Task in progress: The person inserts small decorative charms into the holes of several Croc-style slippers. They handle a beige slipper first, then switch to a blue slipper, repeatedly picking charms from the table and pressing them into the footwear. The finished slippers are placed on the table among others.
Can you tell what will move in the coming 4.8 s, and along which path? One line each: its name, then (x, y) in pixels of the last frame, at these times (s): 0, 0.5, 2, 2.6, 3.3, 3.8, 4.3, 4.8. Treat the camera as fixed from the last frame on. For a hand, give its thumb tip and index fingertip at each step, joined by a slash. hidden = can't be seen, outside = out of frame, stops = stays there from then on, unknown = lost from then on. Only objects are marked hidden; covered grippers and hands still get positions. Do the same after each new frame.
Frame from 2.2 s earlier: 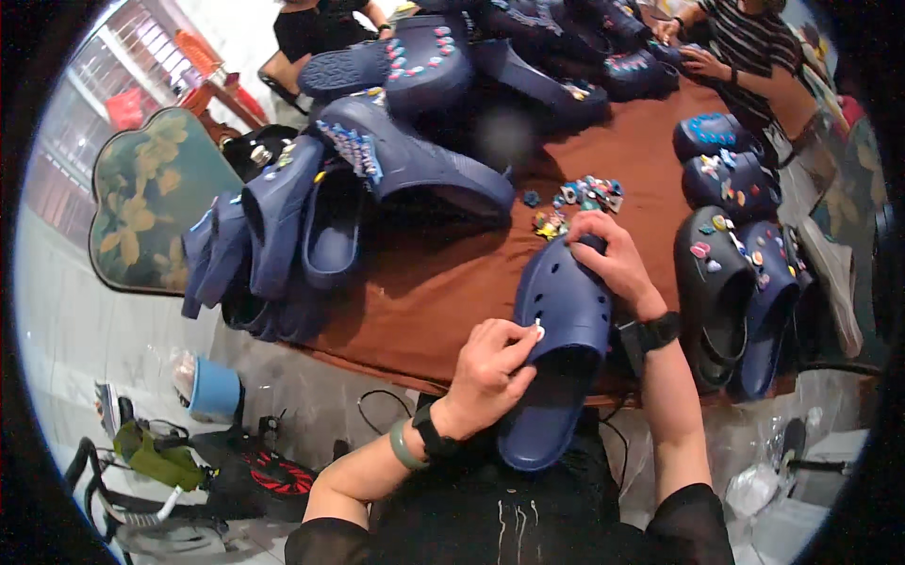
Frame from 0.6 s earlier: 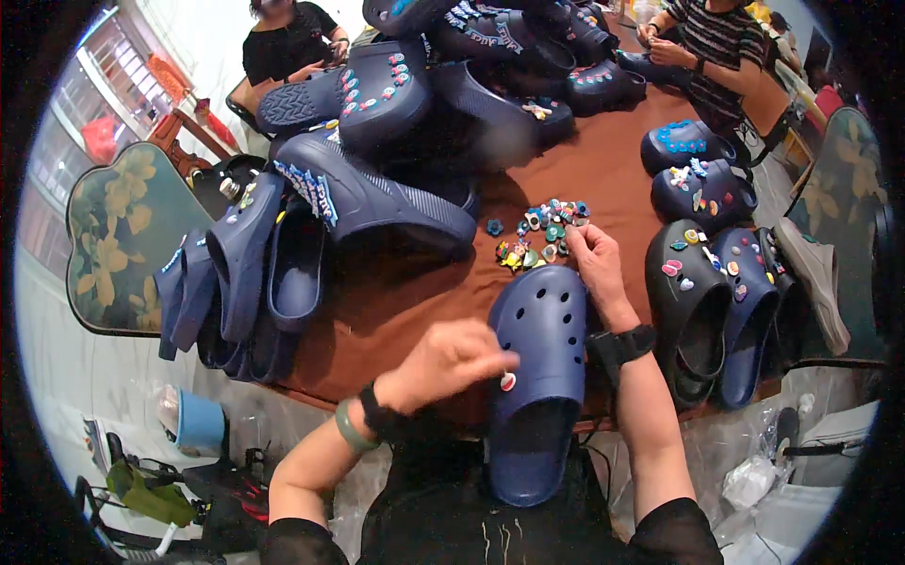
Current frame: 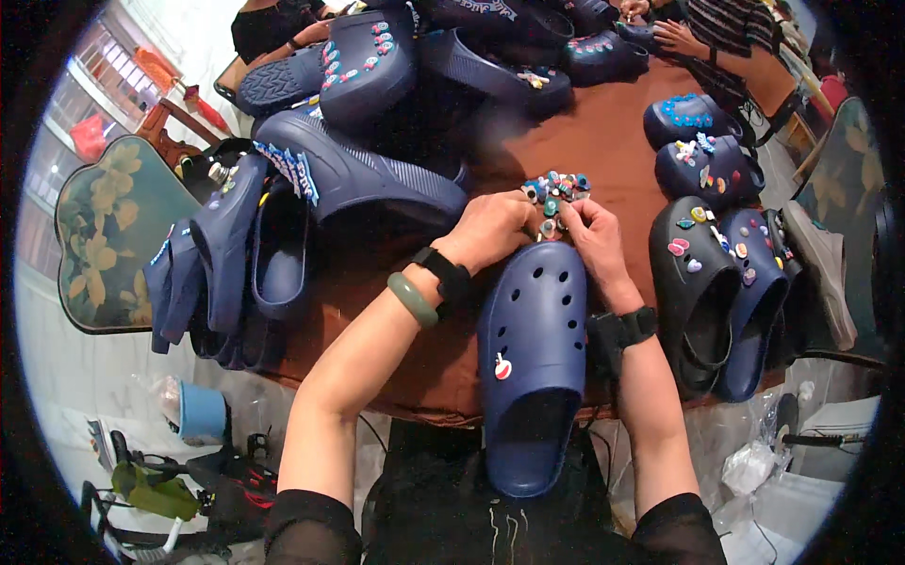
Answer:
pink cartoon character charm: hidden hidden (522, 227) (523, 226) (519, 293) stops
left hand: (530, 242)/(534, 227) (490, 325)/(492, 325) (514, 223)/(510, 218) (520, 223)/(513, 222) (520, 295)/(512, 295) (519, 301)/(503, 280) (520, 296)/(519, 290) (520, 303)/(511, 285)
right hand: (560, 205)/(559, 218) (541, 223)/(536, 232) (556, 205)/(553, 225) (557, 257)/(565, 271) (548, 263)/(556, 264) (541, 271)/(550, 266) stops

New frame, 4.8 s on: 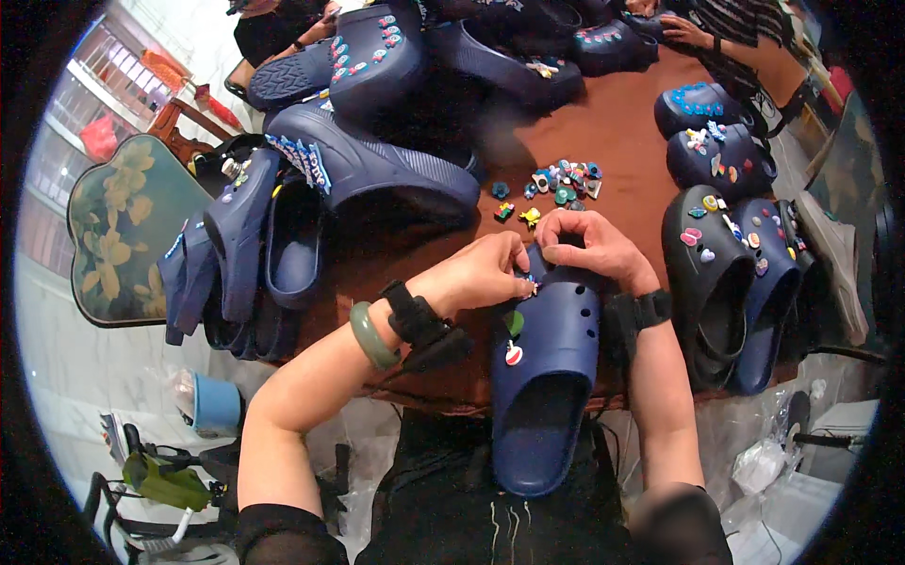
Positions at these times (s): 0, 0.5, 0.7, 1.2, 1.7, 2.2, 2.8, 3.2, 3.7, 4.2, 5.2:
yellow cartoon charm: (530, 216) (530, 216) (530, 216) (530, 214) (542, 209) (558, 257) (551, 262) (556, 259) stops
rainbow heart charm: hidden hidden hidden hidden hidden hidden hidden hidden hidden (572, 215) (575, 268)
left hand: (532, 291)/(522, 273) (527, 292)/(516, 268) (526, 290)/(513, 260) (530, 221)/(536, 196) (535, 215)/(525, 218) (548, 263)/(538, 260) (543, 264)/(529, 249) (550, 263)/(537, 253) (549, 228)/(555, 222) (567, 215)/(567, 223) (566, 261)/(558, 229)
right hand: (546, 259)/(555, 255) (538, 255)/(545, 251) (536, 252)/(544, 250) (561, 192)/(562, 213) (553, 198)/(559, 219) (549, 202)/(555, 222) (557, 189)/(561, 211) (574, 180)/(571, 203) (565, 185)/(558, 204) (575, 179)/(574, 201) (568, 183)/(566, 205)

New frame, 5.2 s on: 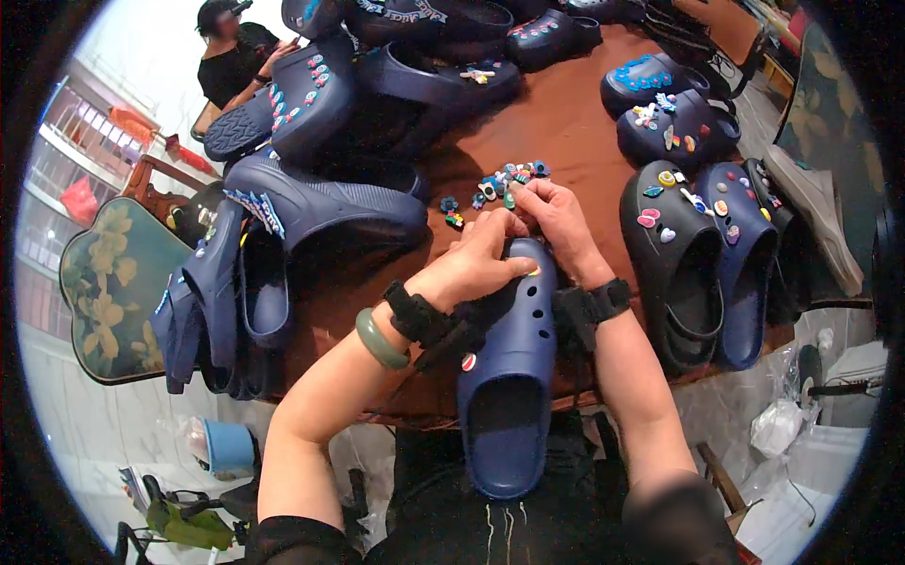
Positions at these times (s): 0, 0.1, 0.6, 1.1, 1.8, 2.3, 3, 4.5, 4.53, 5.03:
teal green heart charm: hidden hidden (514, 196) (518, 203) (500, 204) (540, 280) (532, 283) (529, 288) (530, 287) (527, 278)
left hand: (526, 264)/(514, 233) (525, 264)/(513, 235) (519, 228)/(521, 225) (509, 207)/(507, 196) (494, 213)/(494, 207) (522, 285)/(535, 272) (517, 314)/(525, 294) (527, 280)/(518, 245) (526, 279)/(517, 247) (524, 300)/(524, 283)
right hand: (513, 186)/(516, 208) (517, 182)/(520, 204) (528, 171)/(529, 194) (528, 173)/(524, 196) (526, 174)/(523, 193) (523, 171)/(524, 189) (522, 175)/(525, 195) (519, 177)/(520, 199) (518, 178)/(520, 199) (509, 184)/(514, 205)

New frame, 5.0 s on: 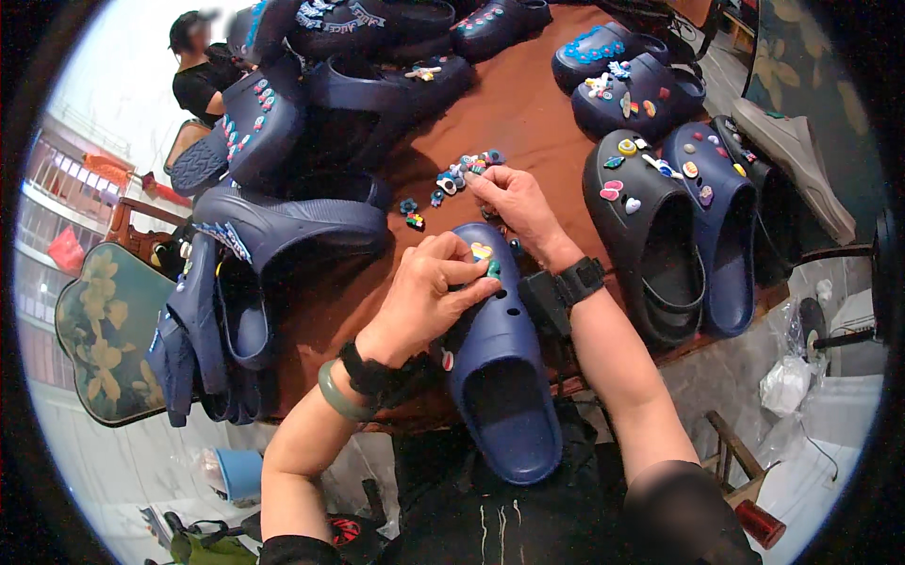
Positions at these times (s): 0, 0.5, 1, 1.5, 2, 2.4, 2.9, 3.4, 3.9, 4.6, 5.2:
small blue swirl charm: hidden hidden hidden hidden hidden hidden hidden hidden (450, 192) (507, 294) (512, 296)
left hand: (492, 292)/(491, 275) (482, 287)/(491, 264) (504, 362)/(492, 292) (498, 357)/(488, 279) (504, 366)/(489, 270) (496, 370)/(497, 283) (419, 283)/(419, 271) (426, 206)/(426, 198) (448, 211)/(441, 198) (491, 311)/(506, 300) (501, 325)/(508, 307)
right hand: (466, 176)/(474, 197) (460, 195)/(468, 209) (450, 237)/(445, 237) (492, 268)/(454, 236) (482, 259)/(456, 229) (478, 218)/(455, 223) (476, 219)/(456, 228) (485, 189)/(479, 201) (477, 195)/(477, 205) (473, 203)/(474, 212) (489, 178)/(489, 192)

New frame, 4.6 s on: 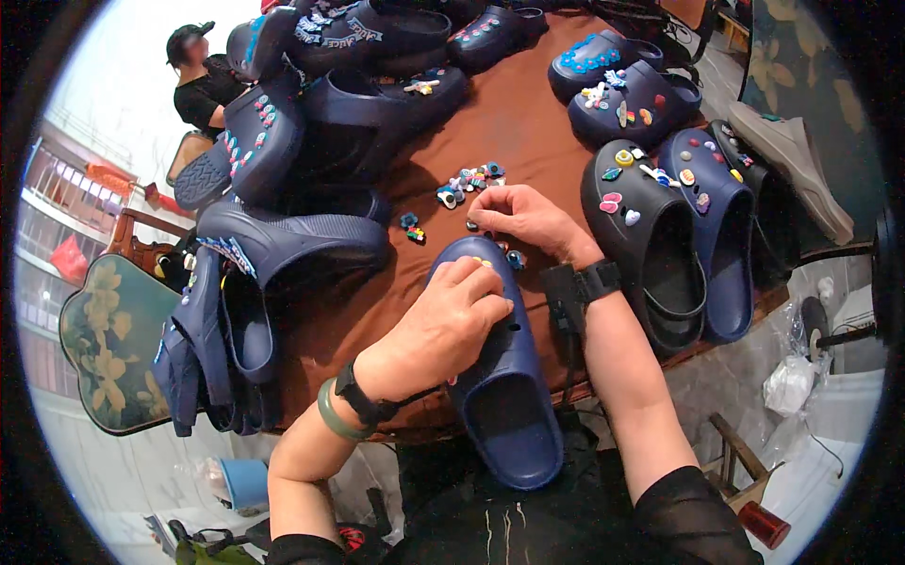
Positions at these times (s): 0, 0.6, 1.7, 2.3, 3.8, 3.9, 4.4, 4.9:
small blue and white charm: hidden hidden (457, 187) (527, 319) hidden hidden (534, 308) (521, 318)
left hand: (491, 323)/(505, 312) (501, 337)/(508, 319) (455, 209)/(453, 198) (509, 347)/(527, 330) (531, 359)/(527, 340) (532, 358)/(527, 341) (526, 353)/(533, 321) (504, 350)/(524, 324)
right hand: (472, 217)/(473, 225) (487, 192)/(488, 205) (498, 172)/(494, 186) (494, 182)/(493, 196) (495, 187)/(497, 199) stops

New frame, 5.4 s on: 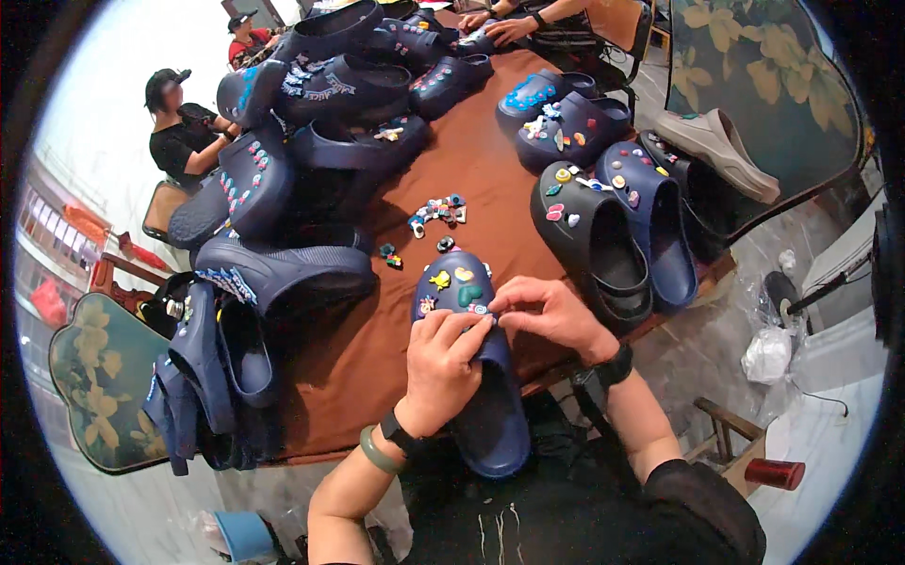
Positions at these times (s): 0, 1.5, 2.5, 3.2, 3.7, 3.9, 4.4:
navy blue clog slipper: (471, 362) (481, 358) (545, 312) (695, 162) (709, 139) (681, 130) (690, 148)
pink cartoon character charm: (426, 305) (426, 305) (464, 273) hidden hidden hidden hidden
yellow cartoon charm: (440, 280) (440, 280) (469, 238) (649, 97) hidden hidden hidden
rainbow heart charm: (464, 274) (464, 274) (495, 222) (663, 90) hidden hidden hidden
teal green heart charm: (470, 294) (470, 294) (515, 238) hidden hidden hidden hidden
small blue swirl charm: (478, 308) (478, 308) (534, 248) hidden hidden hidden hidden
small blue and white charm: (492, 318) (498, 322) (554, 255) hidden hidden hidden hidden
left hand: (469, 353)/(489, 321) (473, 365)/(460, 314) (466, 388)/(439, 348) (496, 399)/(495, 383) (525, 386)/(523, 373) (513, 387)/(512, 372) (217, 382)/(189, 386)
right hand: (501, 322)/(492, 311) (529, 350)/(499, 326) (599, 324)/(583, 267) (720, 159)/(721, 143) (732, 134)/(732, 110) (712, 132)/(714, 110) (708, 164)/(703, 141)

